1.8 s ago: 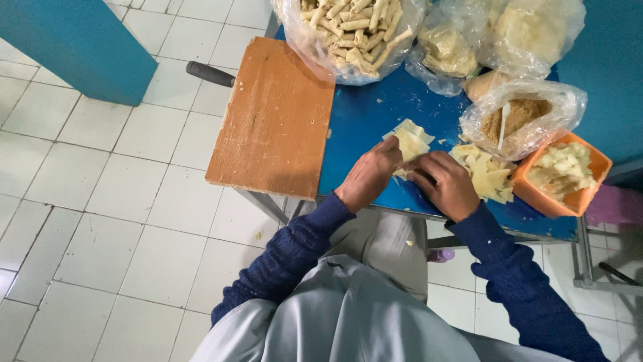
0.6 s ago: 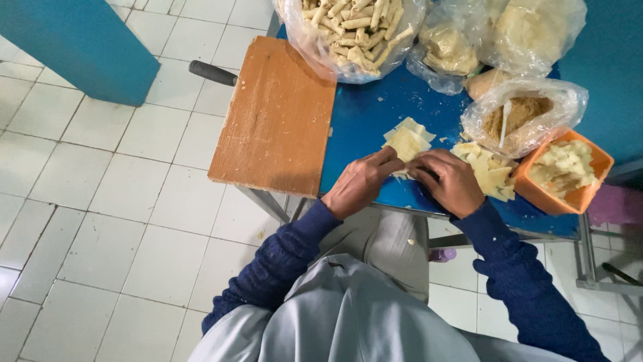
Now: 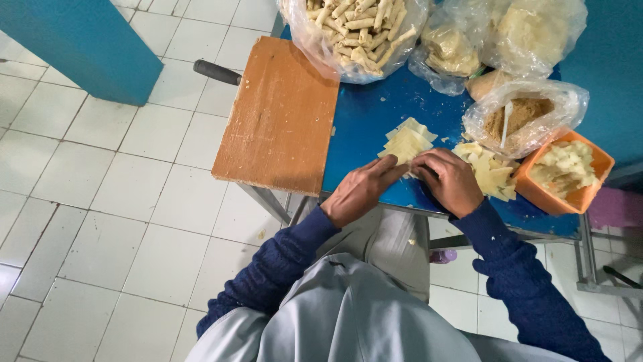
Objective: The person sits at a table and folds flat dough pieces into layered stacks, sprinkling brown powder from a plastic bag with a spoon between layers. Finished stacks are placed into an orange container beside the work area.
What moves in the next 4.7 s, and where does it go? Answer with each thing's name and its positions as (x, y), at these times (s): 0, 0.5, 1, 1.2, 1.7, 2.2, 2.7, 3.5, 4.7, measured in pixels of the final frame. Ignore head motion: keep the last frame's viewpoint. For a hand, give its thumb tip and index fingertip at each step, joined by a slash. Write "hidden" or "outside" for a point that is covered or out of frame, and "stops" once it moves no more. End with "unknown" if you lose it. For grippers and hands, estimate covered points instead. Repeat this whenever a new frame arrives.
white plastic spoon: (506, 121) (506, 121) (506, 121) (506, 121) (506, 121) (506, 121) (506, 121) (506, 121) (527, 125)
thin pale dough wrapper: (409, 167) (405, 168) (405, 167) (406, 168) (409, 167) (409, 165) (412, 162) (418, 92) hidden
left hand: (384, 184)/(405, 167) (377, 191)/(400, 176) (381, 196)/(401, 176) (381, 200)/(400, 180) (400, 201)/(406, 174) (400, 178)/(401, 169) (396, 171)/(400, 160) (395, 196)/(408, 180) (392, 194)/(406, 182)
right hand: (416, 167)/(414, 162) (413, 171)/(411, 164) (410, 164)/(412, 162) (409, 164)/(412, 161) (411, 164)/(412, 160) (413, 167)/(412, 163) (418, 172)/(411, 161) (418, 87)/(416, 66) (544, 128)/(542, 139)

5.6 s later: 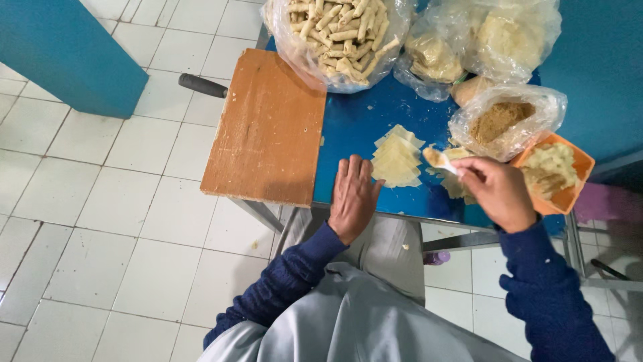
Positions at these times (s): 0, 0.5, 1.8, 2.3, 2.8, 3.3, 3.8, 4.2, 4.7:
white plastic spoon: (443, 162) (407, 175) (504, 131) stops
thin pale dough wrapper: (395, 166) (395, 166) (399, 167) (399, 167) (402, 160) (398, 167) (398, 166) (400, 164) (409, 142)
left hand: (381, 182)/(372, 170) (375, 172)/(372, 167) (393, 192)/(392, 168) (395, 194)/(395, 170) (385, 166)/(392, 163) (394, 171)/(392, 168) (386, 164)/(390, 163) (382, 182)/(391, 168) (383, 188)/(390, 178)
right hand: (461, 173)/(457, 164) (426, 190)/(418, 176) (420, 179)/(422, 174) (409, 182)/(407, 176) (407, 168)/(404, 160) (403, 174)/(404, 169) (407, 175)/(403, 166) (408, 176)/(405, 164) (422, 150)/(399, 123)

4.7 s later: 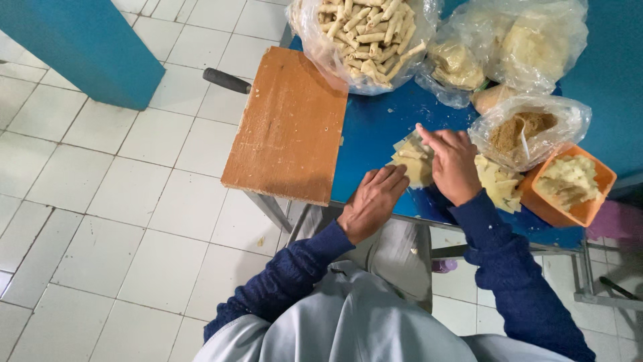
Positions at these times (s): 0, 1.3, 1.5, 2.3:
left hand: (397, 192)/(404, 182) (404, 194)/(413, 178) (405, 193)/(413, 175) (408, 200)/(413, 178)
right hand: (437, 156)/(416, 128) (561, 77)/(523, 103) (571, 123)/(564, 135) (493, 71)/(514, 8)

